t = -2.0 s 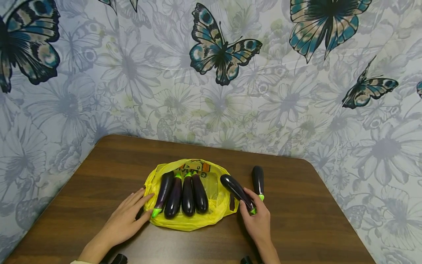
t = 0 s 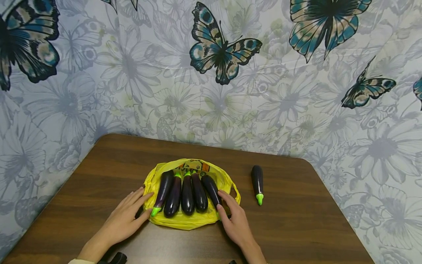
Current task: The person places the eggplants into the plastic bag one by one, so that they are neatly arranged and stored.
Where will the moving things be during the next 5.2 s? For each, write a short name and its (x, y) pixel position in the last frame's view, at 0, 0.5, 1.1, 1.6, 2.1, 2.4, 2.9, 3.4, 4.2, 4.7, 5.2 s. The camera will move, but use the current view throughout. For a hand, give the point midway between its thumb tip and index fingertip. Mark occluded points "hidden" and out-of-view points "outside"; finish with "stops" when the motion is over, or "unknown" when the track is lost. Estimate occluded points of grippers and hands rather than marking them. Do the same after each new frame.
right hand: (217, 200) (215, 200) (213, 201) (212, 203) (210, 204) (210, 204) (213, 203) (217, 202) (227, 200) (235, 197) (242, 195)

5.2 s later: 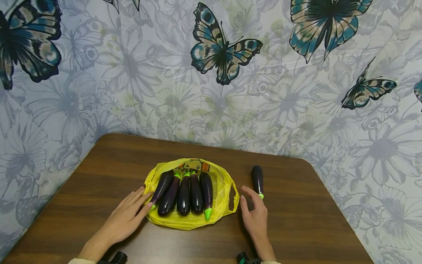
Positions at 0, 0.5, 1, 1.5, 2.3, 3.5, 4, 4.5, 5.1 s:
right hand: (242, 194) (250, 193) (256, 193) (260, 193) stops

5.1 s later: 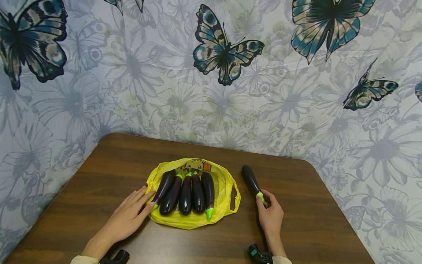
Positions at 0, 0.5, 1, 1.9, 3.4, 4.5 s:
dark purple eggplant with green stem: (253, 183) (253, 183) (252, 183) (254, 182) (250, 182) (235, 187)
right hand: (260, 195) (262, 194) (263, 194) (266, 193) (264, 194) (248, 199)

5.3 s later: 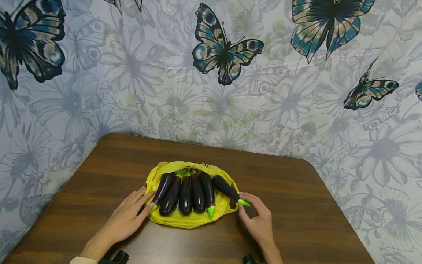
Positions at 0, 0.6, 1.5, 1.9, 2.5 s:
dark purple eggplant with green stem: (229, 191) (224, 192) (216, 193) (216, 190) hidden
right hand: (240, 203) (229, 209) (218, 211) (220, 208) unknown

